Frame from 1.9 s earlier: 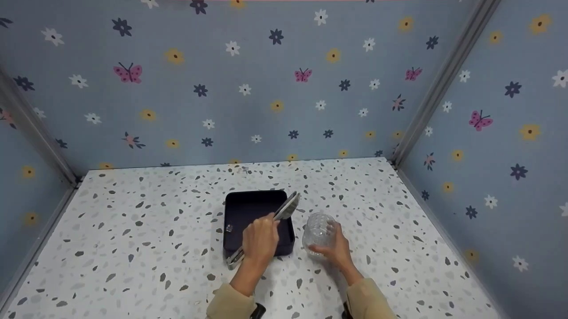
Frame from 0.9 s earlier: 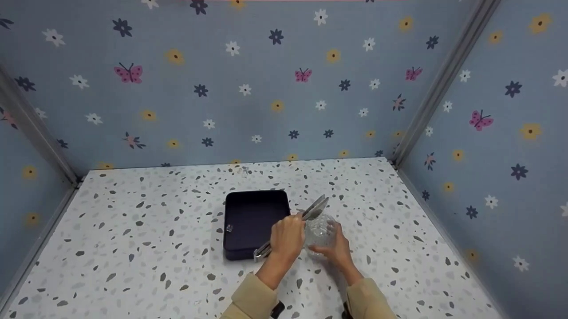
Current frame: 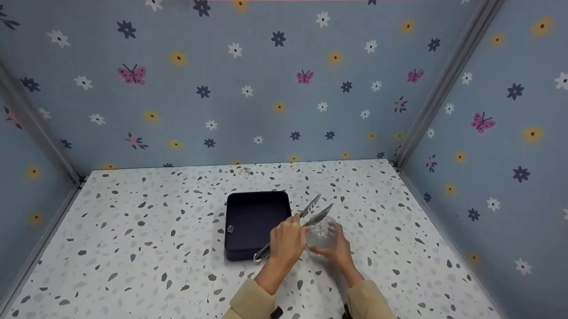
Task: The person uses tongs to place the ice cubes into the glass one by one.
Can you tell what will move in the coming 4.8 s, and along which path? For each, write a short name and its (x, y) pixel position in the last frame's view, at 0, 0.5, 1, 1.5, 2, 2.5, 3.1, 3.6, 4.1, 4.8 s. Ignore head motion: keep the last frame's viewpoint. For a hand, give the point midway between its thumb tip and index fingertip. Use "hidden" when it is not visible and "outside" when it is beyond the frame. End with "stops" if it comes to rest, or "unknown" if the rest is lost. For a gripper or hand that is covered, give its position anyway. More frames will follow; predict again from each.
metal tongs: (296, 225) (280, 225) (263, 228) (243, 231) (231, 237) (226, 239) stops
left hand: (297, 216) (282, 215) (263, 217) (244, 221) (231, 227) (226, 227) (224, 225) (223, 231) stops

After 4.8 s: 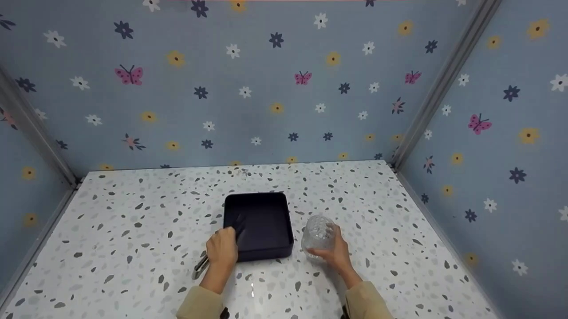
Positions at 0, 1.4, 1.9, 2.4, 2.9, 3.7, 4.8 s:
metal tongs: (221, 243) (232, 235) (246, 233) (266, 228) (280, 228) (296, 227) (294, 226)
clear ice cube: hidden (254, 208) (269, 204) (289, 202) (304, 205) (319, 207) hidden
left hand: (223, 234) (232, 229) (248, 224) (266, 221) (281, 222) (293, 223) (295, 216)

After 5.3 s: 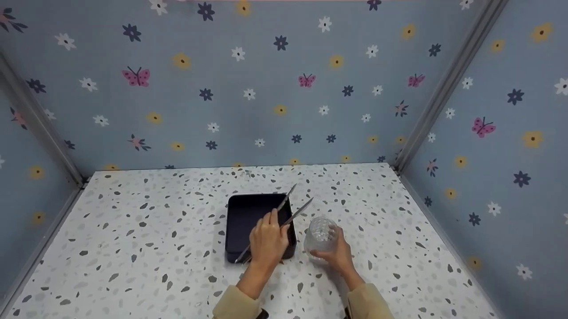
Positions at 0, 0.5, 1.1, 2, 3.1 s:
metal tongs: (274, 222) (248, 223) (217, 228) (193, 250) (191, 262)
left hand: (276, 212) (247, 212) (217, 216) (191, 237) (191, 249)

